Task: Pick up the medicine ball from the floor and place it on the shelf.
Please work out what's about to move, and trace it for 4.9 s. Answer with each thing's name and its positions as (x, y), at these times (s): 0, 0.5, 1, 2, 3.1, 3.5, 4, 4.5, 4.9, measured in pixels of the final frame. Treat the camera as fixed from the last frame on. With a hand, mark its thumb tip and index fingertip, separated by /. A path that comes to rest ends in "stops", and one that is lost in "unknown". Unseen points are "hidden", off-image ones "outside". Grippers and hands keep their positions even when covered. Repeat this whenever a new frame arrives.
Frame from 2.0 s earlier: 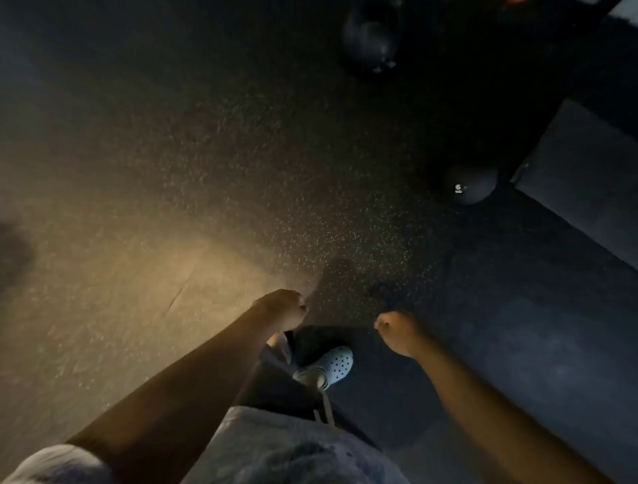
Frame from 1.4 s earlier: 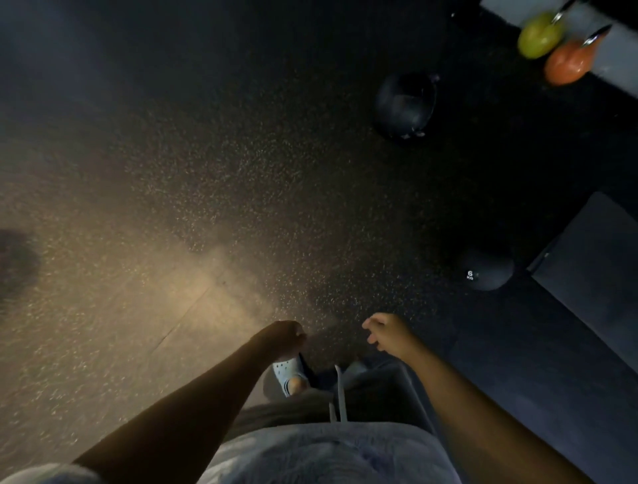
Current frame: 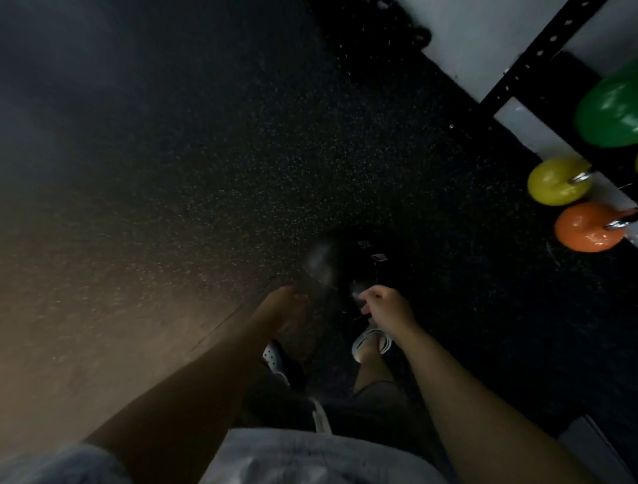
black 2KG medicine ball with purple tabs: (346, 262) (346, 270) (365, 250) hidden hidden hidden hidden hidden hidden
left hand: (302, 300)/(298, 299) (322, 240)/(309, 254) (334, 211)/(320, 228) unknown
right hand: (365, 294)/(358, 300) (383, 272)/(378, 280) (405, 246)/(398, 250) unknown

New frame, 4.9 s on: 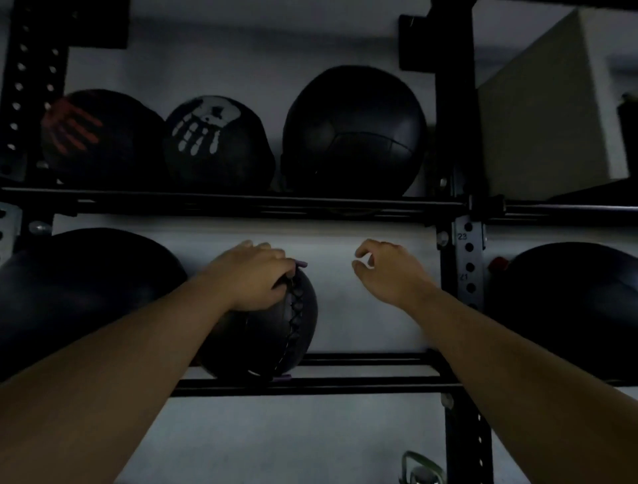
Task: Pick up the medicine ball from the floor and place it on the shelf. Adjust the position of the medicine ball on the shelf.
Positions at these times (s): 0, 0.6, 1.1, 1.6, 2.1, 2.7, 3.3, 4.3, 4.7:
large black stitched medicine ball: (354, 138) (354, 138) (357, 143) (358, 143) (369, 118) (429, 147) (422, 276) (399, 306) (404, 307)
left hand: (289, 279)/(295, 266) (344, 113)/(334, 97) (353, 93)/(310, 85) (347, 98)/(312, 91) (327, 54)/(285, 70) (393, 85)/(320, 100) (377, 227)/(330, 238) (377, 266)/(349, 254) (381, 283)/(354, 266)
right hand: (356, 255)/(358, 249) (415, 115)/(421, 108) (403, 96)/(417, 101) (406, 105)/(414, 101) (441, 73)/(461, 83) (552, 117)/(544, 126) (525, 236)/(513, 233) (445, 276)/(450, 262) (450, 294)/(458, 278)

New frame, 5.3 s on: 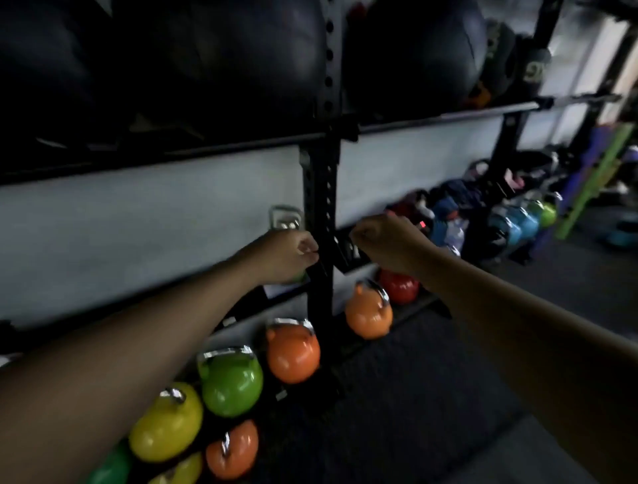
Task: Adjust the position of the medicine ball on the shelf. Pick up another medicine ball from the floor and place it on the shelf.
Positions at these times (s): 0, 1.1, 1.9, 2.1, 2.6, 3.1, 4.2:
left hand: (315, 256)/(315, 253) outside outside outside outside outside unknown

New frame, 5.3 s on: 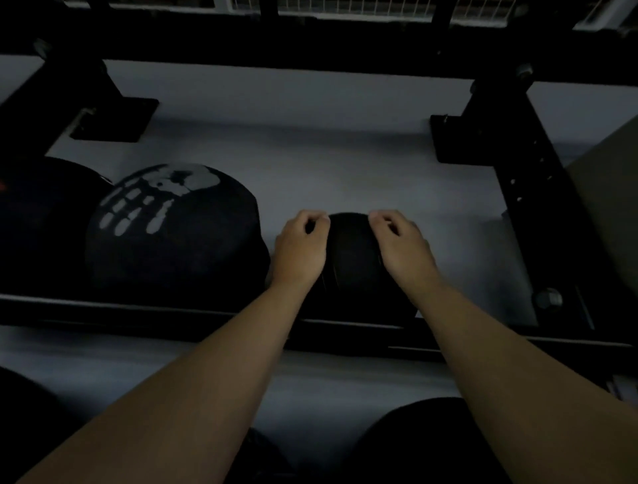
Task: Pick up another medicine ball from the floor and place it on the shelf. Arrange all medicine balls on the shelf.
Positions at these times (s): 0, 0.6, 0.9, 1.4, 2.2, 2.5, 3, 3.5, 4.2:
large black stitched medicine ball: (429, 449) (429, 449) (429, 449) (429, 449) outside outside outside outside outside
left hand: (326, 214)/(333, 217) (324, 214)/(334, 218) (333, 220)/(333, 224) (398, 319)/(363, 248) outside/(397, 440) (456, 483)/(392, 442) (447, 476)/(386, 456) (439, 478)/(402, 460) outside/(461, 445)
right hand: (371, 211)/(365, 219) (382, 210)/(372, 217) (385, 225)/(389, 213) (406, 297)/(400, 263) outside outside/(632, 481) outside/(589, 436) (578, 480)/(553, 425) outside

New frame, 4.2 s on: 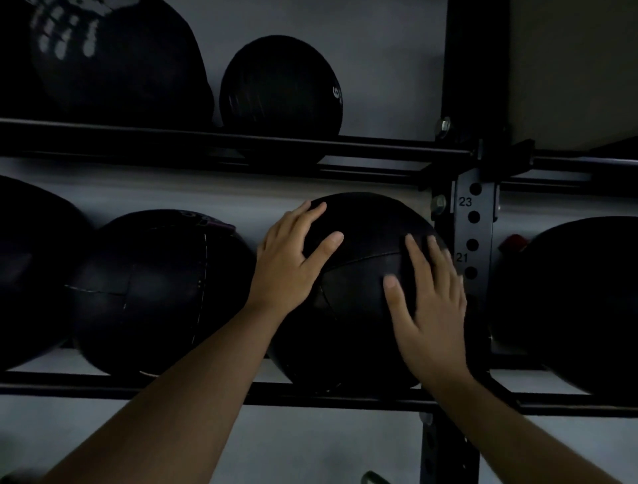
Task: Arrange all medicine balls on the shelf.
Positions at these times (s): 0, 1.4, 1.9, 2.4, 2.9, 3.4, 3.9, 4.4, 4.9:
black 2KG medicine ball with purple tabs: (161, 293) (105, 292) (111, 291) (148, 290) (149, 294) (156, 293) (168, 295) (171, 298) (163, 298)
large black stitched medicine ball: (364, 294) (269, 286) stops
left hand: (335, 233)/(324, 202) (105, 213)/(119, 223) (104, 240)/(110, 221) (119, 220)/(108, 227) (120, 235)/(103, 236) (129, 229)/(123, 209) (113, 226)/(124, 211) (112, 234)/(124, 212) (27, 211)/(48, 189)
right hand: (392, 276)/(408, 236) (141, 236)/(212, 229) (150, 242)/(201, 232) (174, 216)/(205, 209) (142, 219)/(175, 204) (163, 251)/(194, 229) (182, 226)/(195, 215) (181, 248)/(206, 228) (89, 227)/(119, 204)

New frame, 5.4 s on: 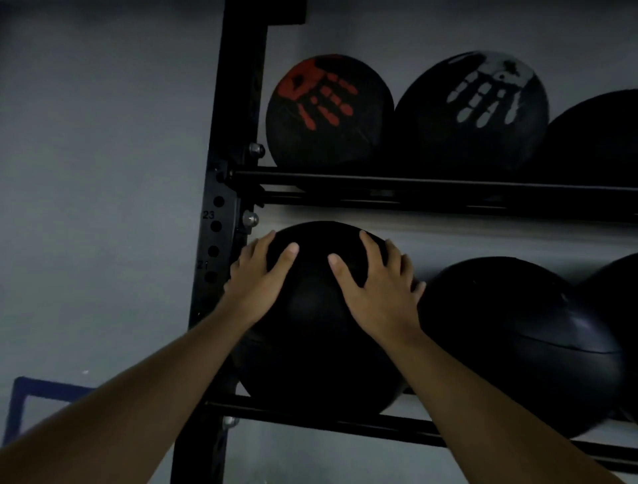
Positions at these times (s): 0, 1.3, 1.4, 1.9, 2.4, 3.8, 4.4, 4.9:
left hand: (297, 244)/(276, 230) (613, 123)/(596, 121) (632, 113)/(611, 107) outside/(620, 88) (635, 112)/(598, 98) (505, 84)/(489, 58) (433, 109)/(435, 70) (316, 96)/(311, 70)
right hand: (336, 256)/(363, 231) outside outside outside outside/(635, 95) (565, 65)/(544, 71) (474, 87)/(481, 61) (330, 99)/(340, 66)

